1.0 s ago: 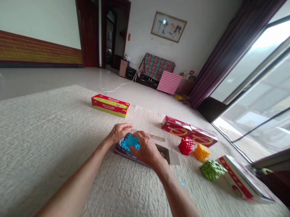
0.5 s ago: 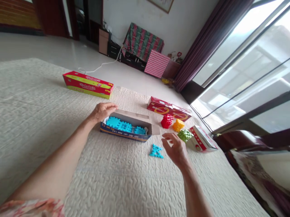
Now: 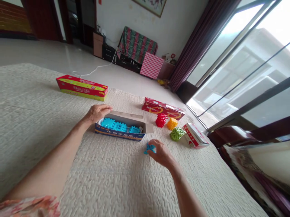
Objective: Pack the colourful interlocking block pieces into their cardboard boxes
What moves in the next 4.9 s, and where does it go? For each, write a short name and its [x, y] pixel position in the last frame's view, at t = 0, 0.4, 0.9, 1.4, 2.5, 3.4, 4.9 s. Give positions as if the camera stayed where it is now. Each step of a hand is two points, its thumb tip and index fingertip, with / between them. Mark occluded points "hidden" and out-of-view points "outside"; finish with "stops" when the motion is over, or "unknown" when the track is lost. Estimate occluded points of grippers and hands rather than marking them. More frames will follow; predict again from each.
blue cardboard box: [121, 128] [121, 128] [121, 128] [121, 128] [121, 128] [121, 128] [133, 130]
blue interlocking block piece: [150, 148] [149, 149] [133, 130] [110, 123] hidden hidden hidden
blue interlocking block piece: [149, 151] [149, 151] [149, 151] hidden [147, 139] hidden hidden
left hand: [111, 110]/[112, 110] [111, 110]/[112, 110] [110, 110]/[113, 110] [111, 109]/[114, 110] [111, 110]/[113, 110] [109, 108]/[111, 108] [105, 114]/[108, 113]
right hand: [151, 152]/[148, 146] [153, 150]/[148, 146] [136, 136]/[134, 130] [117, 124]/[115, 120] [149, 143]/[146, 138] [156, 126]/[158, 121] [157, 130]/[153, 128]

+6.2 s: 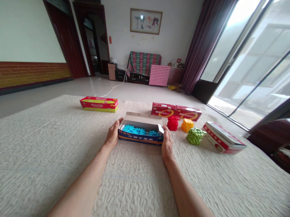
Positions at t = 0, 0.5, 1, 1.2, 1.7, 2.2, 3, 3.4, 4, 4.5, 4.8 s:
left hand: [118, 121]/[123, 118] [123, 125]/[123, 119] [123, 126]/[121, 116] [123, 126]/[122, 116] [123, 126]/[123, 123] [117, 122]/[123, 120] [123, 123]/[127, 119] [125, 122]/[126, 119] [128, 124]/[129, 125] [129, 124]/[129, 126] [125, 126]/[127, 126]
right hand: [167, 131]/[163, 126] [165, 132]/[166, 126] [164, 134]/[165, 123] [163, 133]/[165, 123] [163, 130]/[162, 126] [162, 130]/[162, 128] [163, 131]/[161, 129] [163, 131]/[160, 129] [162, 130]/[160, 128] [159, 133]/[158, 130] [159, 133]/[158, 130]

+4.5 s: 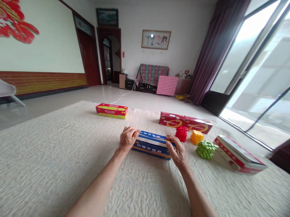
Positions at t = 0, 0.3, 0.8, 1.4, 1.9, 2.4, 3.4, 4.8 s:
left hand: [139, 131]/[138, 133] [135, 133]/[137, 133] [135, 134]/[140, 131] [136, 134]/[141, 133] [136, 134]/[138, 136] [134, 132]/[138, 131] stops

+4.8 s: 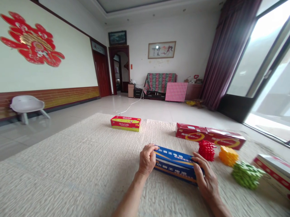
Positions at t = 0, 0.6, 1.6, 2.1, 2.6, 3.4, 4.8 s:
blue cardboard box: [174, 165] [175, 163] [174, 161] [175, 159] [168, 152] [163, 139] [157, 130]
left hand: [151, 150]/[158, 149] [151, 149]/[157, 148] [151, 148]/[157, 144] [151, 149]/[157, 146] [148, 137]/[153, 136] [156, 144]/[158, 136] [151, 134]/[153, 126]
right hand: [195, 165]/[192, 159] [192, 166]/[190, 159] [191, 168]/[190, 159] [192, 170]/[190, 159] [180, 157]/[181, 148] [174, 146]/[182, 142] [169, 152]/[168, 146]

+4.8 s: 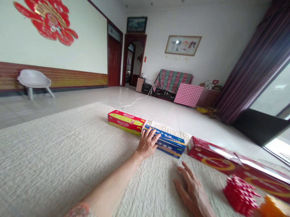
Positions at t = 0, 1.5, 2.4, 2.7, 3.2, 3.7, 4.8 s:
red cardboard box with gold ring: [214, 157] [214, 157] [222, 156] [228, 149] outside outside outside
left hand: [156, 144]/[160, 134] [198, 150]/[202, 150] [207, 148]/[211, 152] [211, 141]/[214, 144] [203, 209]/outside outside outside
right hand: [178, 179]/[177, 168] [216, 178]/[210, 169] [248, 181]/[251, 169] [260, 183]/[270, 173] outside outside outside

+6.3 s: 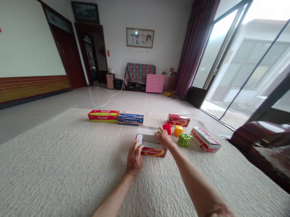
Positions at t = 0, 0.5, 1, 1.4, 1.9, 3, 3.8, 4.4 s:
red cardboard box with gold ring: [151, 146] [151, 147] [151, 147] [150, 146] [149, 145] [150, 140] stops
left hand: [138, 153]/[143, 146] [141, 151]/[144, 143] [135, 138]/[140, 136] [136, 137]/[140, 138] [135, 139]/[140, 136] [139, 133]/[141, 131] [140, 135]/[141, 133] [138, 133]/[139, 131]
right hand: [156, 133]/[156, 134] [160, 143]/[159, 134] [170, 142]/[168, 137] [164, 142]/[164, 137] [165, 144]/[161, 136] [164, 142]/[163, 137] [165, 142]/[164, 137] [161, 142]/[162, 136]

